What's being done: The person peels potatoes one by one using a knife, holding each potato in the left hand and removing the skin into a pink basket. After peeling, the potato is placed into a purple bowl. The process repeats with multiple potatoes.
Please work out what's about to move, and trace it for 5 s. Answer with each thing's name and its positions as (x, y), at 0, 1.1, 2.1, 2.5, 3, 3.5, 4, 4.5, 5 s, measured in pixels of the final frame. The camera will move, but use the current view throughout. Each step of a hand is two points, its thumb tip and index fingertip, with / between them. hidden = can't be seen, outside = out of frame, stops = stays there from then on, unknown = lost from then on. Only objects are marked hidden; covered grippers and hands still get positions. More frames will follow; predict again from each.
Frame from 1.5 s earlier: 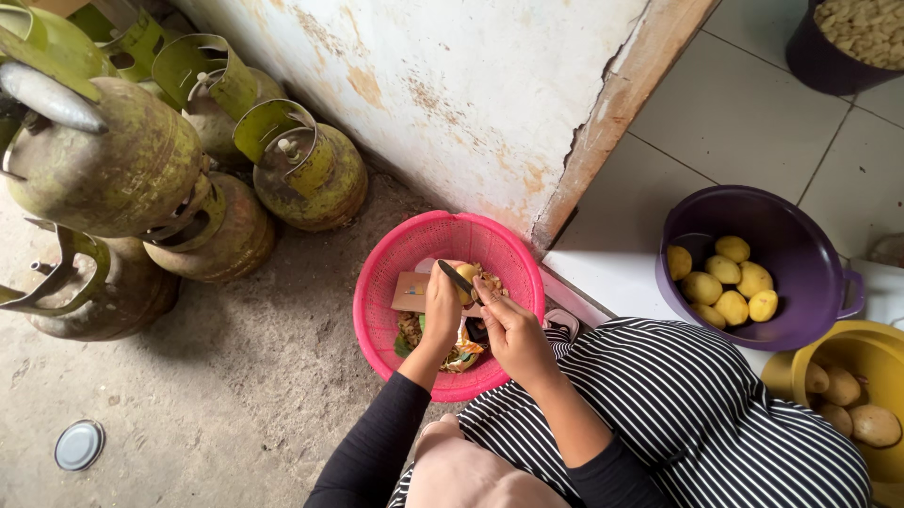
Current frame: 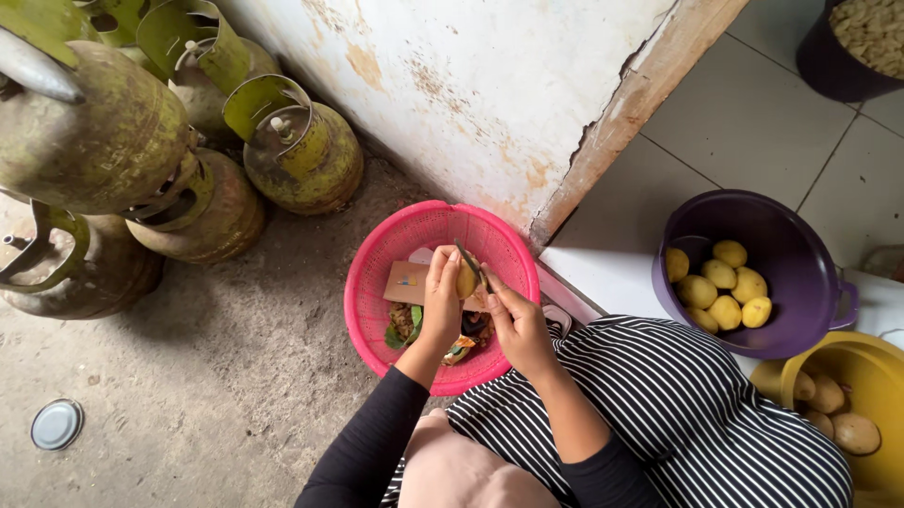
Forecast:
partly peeled yellow potato: (465, 279) (455, 272) (462, 269) (466, 276) (476, 286) (486, 291) (442, 275) (448, 266) (461, 258)
small dark-bladed knife: (477, 272) (469, 282) (485, 277) (491, 281) (492, 270) (510, 253) (478, 257) (456, 281) (456, 279)
left hand: (453, 254)/(464, 256) (443, 261)/(449, 249) (452, 256)/(455, 252) (457, 260)/(457, 260) (468, 271)/(463, 270) (478, 273)/(483, 271) (427, 260)/(443, 250) (425, 242)/(454, 251) (438, 244)/(467, 256)
right hand: (490, 298)/(485, 268) (483, 304)/(476, 270) (487, 294)/(480, 262) (492, 295)/(480, 264) (497, 289)/(485, 268) (508, 282)/(509, 253) (489, 296)/(477, 259) (473, 306)/(467, 270) (477, 306)/(471, 269)

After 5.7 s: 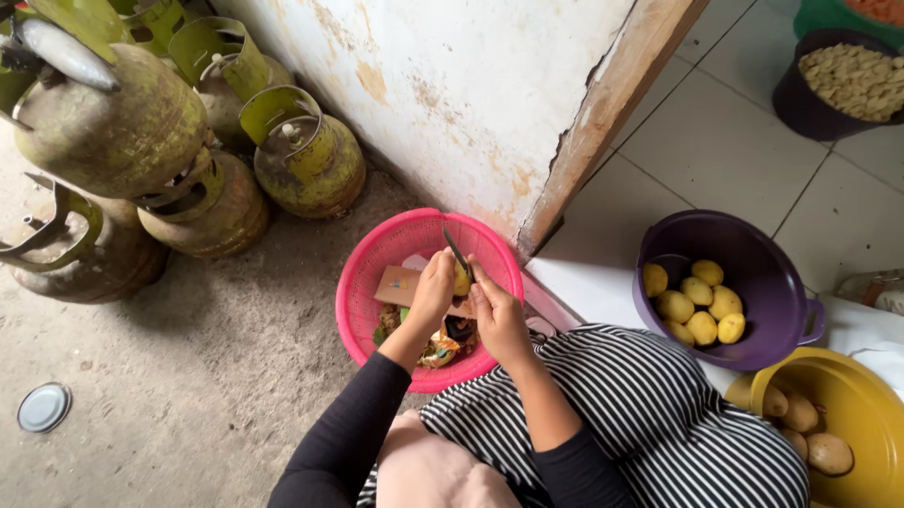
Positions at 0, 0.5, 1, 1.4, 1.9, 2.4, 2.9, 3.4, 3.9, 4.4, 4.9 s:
partly peeled yellow potato: (460, 278) (459, 259) (454, 259) (456, 265) (458, 271) (443, 259) (433, 258) (435, 258) (439, 260) (460, 271) (448, 257)
small dark-bladed knife: (463, 262) (465, 259) (456, 262) (457, 256) (465, 257) (478, 252) (426, 272) (430, 269) (434, 269) (468, 251) (449, 263)
left hand: (447, 255)/(460, 267) (444, 239)/(461, 244) (436, 240)/(450, 250) (439, 242)/(446, 256) (445, 250)/(450, 261) (421, 241)/(446, 248) (405, 239)/(435, 250) (409, 241)/(433, 246) (421, 246)/(436, 253) (445, 256)/(457, 263) (429, 245)/(444, 250)
right hand: (473, 291)/(472, 260) (477, 290)/(477, 256) (468, 289)/(470, 252) (467, 284)/(470, 252) (471, 279)/(469, 252) (482, 286)/(487, 252) (443, 293)/(438, 260) (447, 293)/(440, 260) (451, 296)/(446, 261) (474, 275)/(472, 251) (462, 291)/(461, 257)

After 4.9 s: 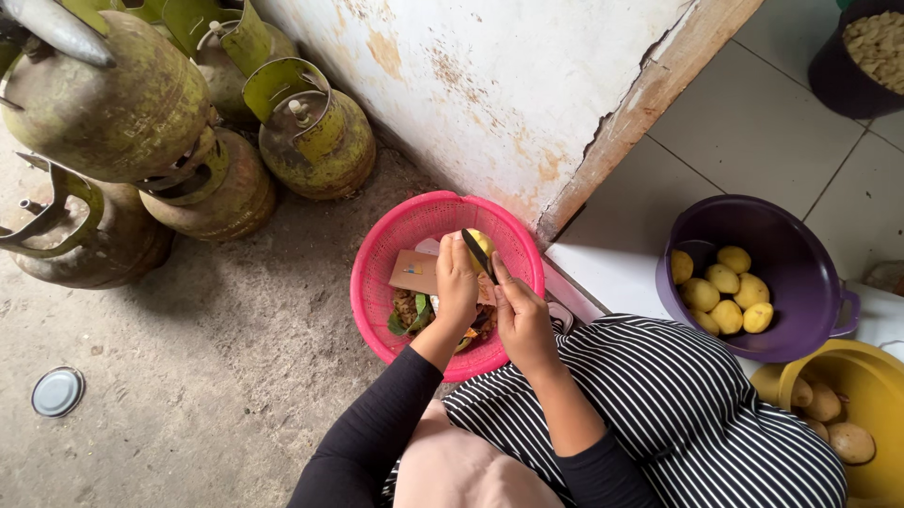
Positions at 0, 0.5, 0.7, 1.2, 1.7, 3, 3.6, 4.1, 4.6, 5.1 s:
partly peeled yellow potato: (477, 250) (482, 258) (500, 271) (473, 254) (481, 262) (485, 256) (479, 250) (475, 247) (493, 259) (500, 261)
small dark-bladed knife: (483, 260) (489, 255) (513, 249) (480, 262) (487, 258) (517, 242) (482, 267) (483, 260) (501, 257) (518, 268)
left hand: (457, 238)/(473, 243) (466, 241)/(481, 247) (482, 250)/(499, 255) (449, 236)/(469, 243) (460, 237)/(474, 249) (462, 233)/(487, 238) (453, 232)/(475, 235) (459, 238)/(473, 242) (477, 242)/(486, 248) (479, 241)/(497, 244)
right hand: (497, 289)/(496, 253) (502, 285)/(501, 254) (517, 267)/(514, 242) (494, 290)/(495, 254) (498, 286)/(500, 249) (520, 281)/(529, 242) (497, 290)/(497, 252) (498, 289)/(497, 249) (513, 289)/(514, 257) (530, 299)/(529, 263)

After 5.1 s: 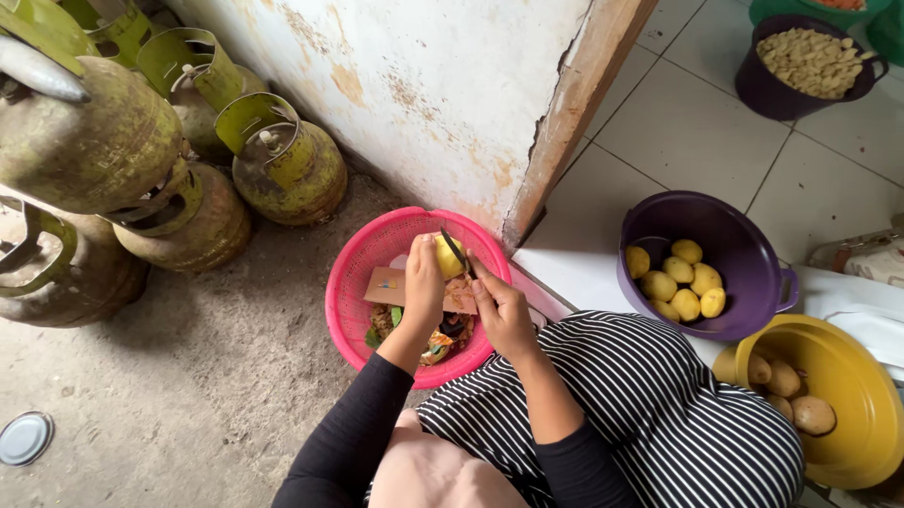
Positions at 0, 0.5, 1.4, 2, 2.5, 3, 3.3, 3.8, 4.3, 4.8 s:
partly peeled yellow potato: (448, 255) (437, 255) (440, 263) (436, 258) (434, 252) (437, 253) (440, 256) (443, 266) (421, 261) (447, 266)
small dark-bladed knife: (460, 257) (446, 261) (459, 243) (439, 254) (441, 250) (440, 251) (444, 247) (455, 243) (458, 253) (484, 252)
left hand: (427, 238)/(444, 241) (416, 238)/(436, 241) (420, 245)/(444, 249) (414, 245)/(435, 250) (413, 239)/(432, 243) (416, 239)/(439, 243) (419, 241)/(439, 245) (426, 247)/(447, 251) (395, 237)/(419, 244) (435, 253)/(447, 238)
right hand: (473, 284)/(470, 252) (460, 289)/(459, 255) (469, 268)/(468, 241) (451, 280)/(449, 247) (455, 276)/(454, 245) (454, 277)/(453, 242) (455, 273)/(455, 240) (469, 271)/(467, 250) (467, 281)/(469, 242) (494, 261)/(478, 278)

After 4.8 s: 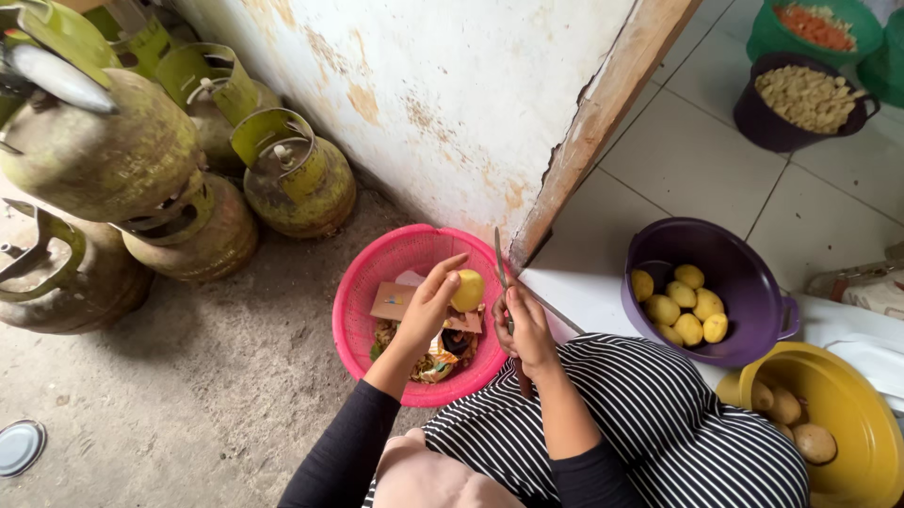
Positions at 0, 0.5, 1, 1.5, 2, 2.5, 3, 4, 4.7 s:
partly peeled yellow potato: (466, 289) (461, 284) (475, 275) (473, 274) (486, 295) (472, 295) (475, 310) (473, 294) (493, 330)
small dark-bladed knife: (503, 277) (495, 294) (481, 300) (468, 292) (489, 279) (477, 293) (481, 294) (464, 304) (506, 283)
left hand: (455, 276)/(466, 261) (439, 261)/(467, 261) (455, 249)/(481, 267) (454, 251)/(477, 271) (470, 265)/(488, 275) (456, 271)/(478, 285) (464, 284)/(483, 287) (456, 269)/(472, 283) (487, 303)/(494, 310)
right hand: (512, 285)/(495, 302) (509, 310)/(496, 336) (494, 324)/(495, 280) (483, 322)/(483, 280) (501, 308)/(503, 274) (492, 325)/(490, 288) (494, 323)/(491, 289) (478, 331)/(477, 293) (512, 308)/(510, 280)

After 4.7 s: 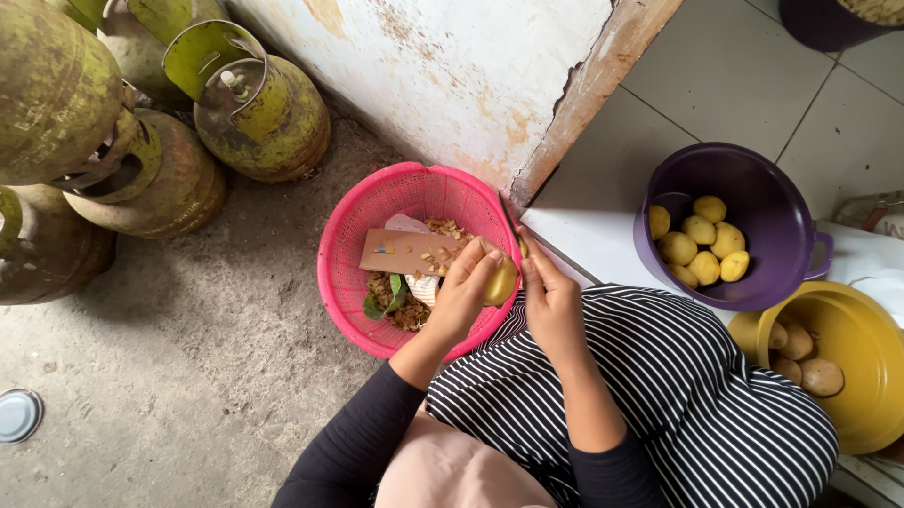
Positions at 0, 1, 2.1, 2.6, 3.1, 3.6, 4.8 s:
partly peeled yellow potato: (499, 279) (471, 258) (455, 267) (463, 267) (438, 251) (452, 246) (447, 257)
small dark-bladed knife: (514, 229) (467, 249) (462, 257) (499, 229) (459, 251) (449, 253) (449, 262)
left hand: (491, 249)/(499, 257) (458, 233)/(469, 239) (446, 238)/(455, 245) (451, 243)/(469, 246) (418, 225)/(436, 238) (433, 229)/(454, 241) (431, 230)/(447, 239)
right hand: (522, 259)/(520, 225) (487, 282)/(485, 245) (479, 285)/(475, 248) (507, 267)/(511, 229) (476, 284)/(472, 240) (473, 290)/(464, 246) (473, 292)/(460, 252)

